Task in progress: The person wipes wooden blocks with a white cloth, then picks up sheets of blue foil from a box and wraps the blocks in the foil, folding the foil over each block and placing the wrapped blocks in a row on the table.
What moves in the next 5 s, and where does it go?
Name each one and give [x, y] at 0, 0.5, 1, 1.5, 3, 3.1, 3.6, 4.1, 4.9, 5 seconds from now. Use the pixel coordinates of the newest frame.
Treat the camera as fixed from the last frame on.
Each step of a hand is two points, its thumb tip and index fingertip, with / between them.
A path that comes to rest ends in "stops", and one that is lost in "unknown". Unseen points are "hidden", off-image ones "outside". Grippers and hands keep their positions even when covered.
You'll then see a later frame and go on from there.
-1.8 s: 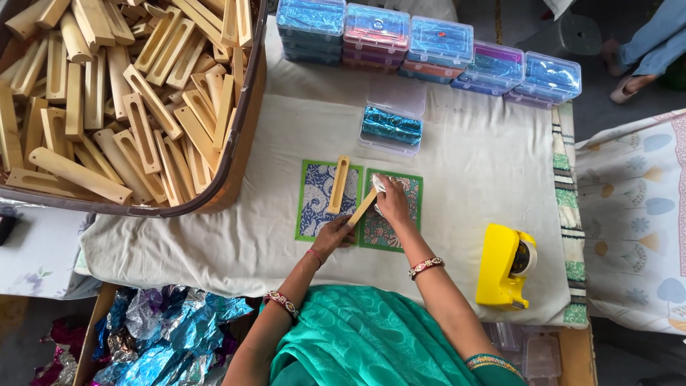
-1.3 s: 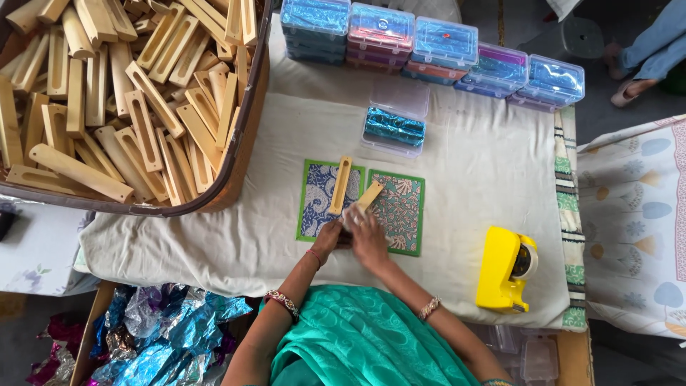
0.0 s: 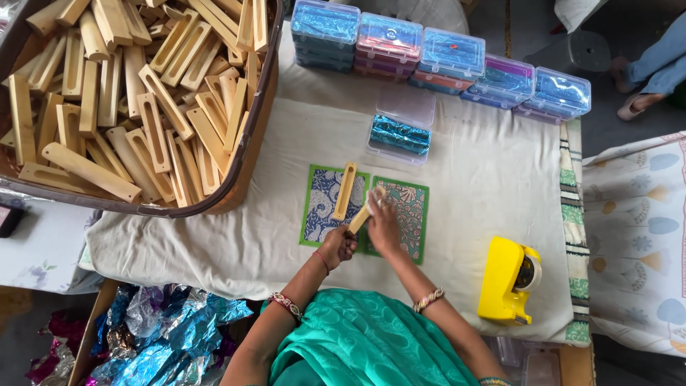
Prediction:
slotted wooden block: [363, 214] [364, 216] [355, 201] [358, 212] [345, 208] [348, 207] [352, 214] [341, 220] hidden hidden
white cloth: [376, 197] [381, 200] [403, 220] [379, 220] [357, 222] [359, 222] [363, 229] [391, 223] [353, 223] [350, 223]
left hand: [346, 225]/[353, 237] [345, 223]/[351, 238] [347, 219]/[341, 210] [353, 223]/[349, 216] [324, 203]/[336, 213] [330, 202]/[339, 213] [340, 216]/[338, 223] [361, 236]/[345, 204] [345, 222]/[346, 210] [342, 221]/[342, 209]
right hand: [375, 218]/[369, 191] [378, 214]/[374, 196] [409, 210]/[407, 202] [380, 210]/[378, 192] [367, 219]/[362, 197] [366, 218]/[366, 197] [368, 217]/[364, 200] [397, 227]/[410, 203] [375, 234]/[378, 202] [371, 236]/[369, 223]

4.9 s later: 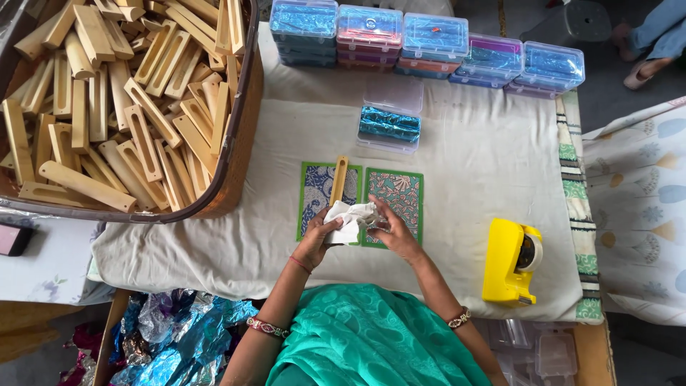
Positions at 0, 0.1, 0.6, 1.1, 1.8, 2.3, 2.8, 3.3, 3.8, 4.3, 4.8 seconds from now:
slotted wooden block: hidden hidden hidden [318, 222] [318, 222] [318, 222] [361, 220] [393, 206] [393, 207] [390, 208] [398, 200]
white cloth: [349, 220] [347, 220] [346, 224] [271, 190] [299, 180] [397, 252] [428, 250] [424, 222] [399, 203] [404, 192] [378, 212]
thin clear plastic strip: hidden hidden [372, 229] [407, 349] outside hidden hidden hidden hidden hidden hidden
left hand: [341, 220]/[342, 207] [338, 219]/[339, 206] [336, 214]/[336, 209] [258, 188]/[257, 177] [295, 173]/[294, 165] [394, 247]/[391, 232] [344, 236]/[331, 214] [379, 229]/[370, 216] [378, 229]/[373, 218] stops
right hand: [372, 229]/[373, 197] [369, 232]/[366, 218] [407, 217]/[400, 229] [620, 360]/[617, 370] outside [446, 298]/[471, 275] [409, 246]/[432, 230] [426, 228]/[430, 208] [399, 211]/[397, 201] [401, 201]/[402, 199] [382, 229]/[375, 217]

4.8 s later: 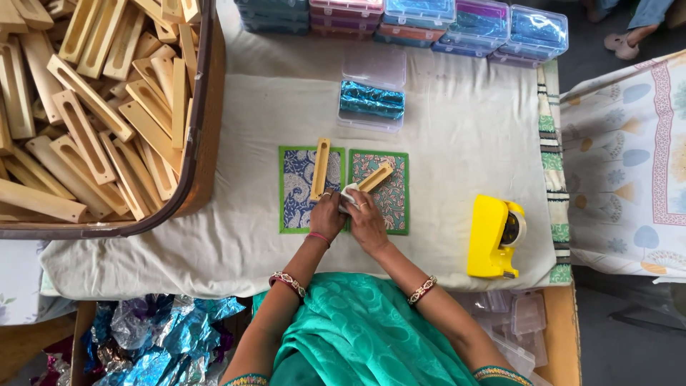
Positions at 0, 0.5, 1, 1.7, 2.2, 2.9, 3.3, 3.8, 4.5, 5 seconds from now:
slotted wooden block: [370, 181] [370, 181] [364, 183] [357, 184] [359, 173] [353, 177] [355, 185] [356, 194] [360, 194] [351, 201]
white cloth: [348, 195] [351, 196] [395, 168] [380, 162] [349, 188] [340, 207] [385, 170] [375, 185] [371, 186] [369, 185]
left hand: [344, 211]/[340, 200] [344, 211]/[340, 200] [349, 204]/[346, 203] [343, 202]/[343, 194] [334, 194]/[342, 205] [332, 202]/[346, 209] [338, 199]/[337, 198] [342, 205]/[332, 179] [349, 207]/[349, 178] [362, 200]/[347, 156]
right hand: [353, 212]/[345, 200] [360, 210]/[351, 199] [397, 175]/[392, 159] [383, 168]/[374, 151] [358, 203]/[343, 187] [353, 223]/[335, 208] [390, 174]/[379, 158] [383, 195]/[370, 179] [376, 194]/[365, 185] [364, 200]/[364, 184]

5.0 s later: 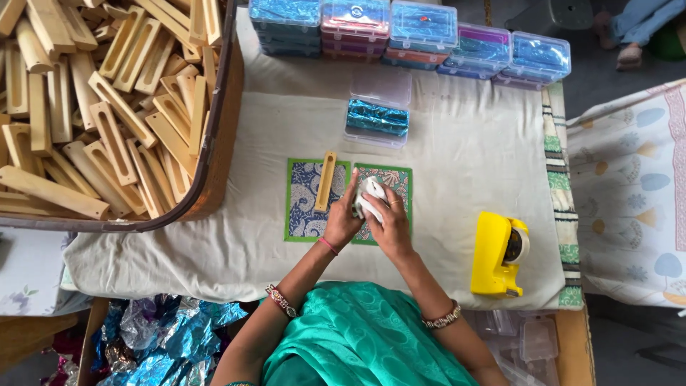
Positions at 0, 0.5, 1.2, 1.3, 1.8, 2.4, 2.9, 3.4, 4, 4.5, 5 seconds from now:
slotted wooden block: [355, 210] [349, 217] [345, 214] [351, 209] [364, 213] [355, 211] [355, 205] [289, 175] stops
slotted wooden block: [326, 180] [326, 180] [326, 180] [326, 180] [326, 180] [326, 180] [326, 180] [326, 180] [365, 204] [367, 200] [360, 208]
white cloth: [371, 195] [367, 195] [365, 188] [373, 185] [391, 195] [372, 193] [383, 218] [408, 223] [392, 199] [349, 211] [378, 186]
left hand: [366, 210]/[353, 169] [348, 228]/[322, 201] [337, 226]/[327, 199] [344, 225]/[338, 208] [350, 220]/[358, 217] [350, 233]/[348, 208] [344, 229]/[342, 207] [306, 201]/[285, 184] [350, 228]/[344, 215] stops
right hand: [366, 209]/[366, 194] [360, 201]/[364, 191] [359, 200]/[360, 188] [368, 192]/[369, 182] [393, 189]/[389, 189] [371, 207]/[370, 195] [380, 222]/[380, 210] [404, 229]/[405, 218] [389, 209]/[389, 196] [353, 226]/[352, 215] [380, 202]/[377, 184]

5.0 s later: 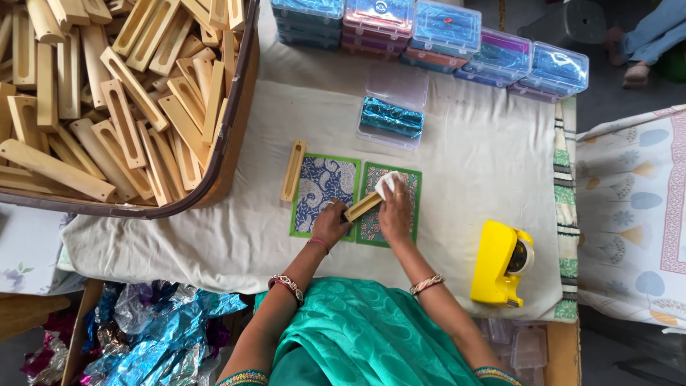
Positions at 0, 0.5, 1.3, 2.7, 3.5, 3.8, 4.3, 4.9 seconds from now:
slotted wooden block: [366, 204] [365, 204] [366, 203] [368, 193] [365, 188] [356, 198] [360, 191] [356, 201]
white cloth: [386, 183] [390, 185] [391, 185] [344, 210] [347, 201] [373, 185] [343, 213] [380, 184]
left hand: [352, 225]/[346, 212] [351, 224]/[345, 212] [352, 223]/[345, 211] [343, 218]/[339, 214] [333, 197]/[345, 208] [335, 201]/[341, 217] [335, 209]/[345, 219] [337, 209]/[346, 226]
right hand: [386, 200]/[384, 181] [396, 201]/[385, 187] [389, 196]/[387, 191] [352, 226]/[341, 209] [355, 220]/[344, 199] [375, 204]/[367, 183] [353, 232]/[337, 213] [372, 176]/[380, 169]

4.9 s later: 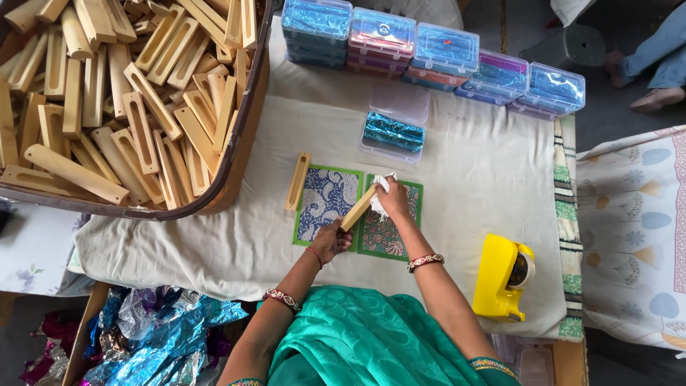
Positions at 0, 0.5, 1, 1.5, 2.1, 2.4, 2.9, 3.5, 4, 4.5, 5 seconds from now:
slotted wooden block: [359, 208] [362, 205] [363, 210] [355, 209] [345, 209] [341, 210] [359, 205] stops
white cloth: [383, 192] [382, 207] [382, 200] [377, 207] [362, 196] [368, 193] [378, 201] [381, 193] [359, 211] [386, 186] [380, 199]
left hand: [340, 216]/[350, 232] [354, 224]/[351, 216] [358, 217]/[357, 210] [366, 219]/[363, 211] [335, 200]/[347, 213] [319, 208]/[333, 220] [348, 223]/[346, 206] [349, 229]/[350, 213] [345, 224]/[342, 206] stops
right hand: [375, 184]/[382, 178] [380, 192]/[382, 188] [378, 210]/[374, 195] [364, 224]/[366, 204] [354, 206]/[353, 191] [359, 203]/[359, 190] [370, 212]/[372, 200] [376, 205]/[375, 195] [355, 227]/[352, 213] [383, 201]/[381, 185] [373, 212]/[373, 196]

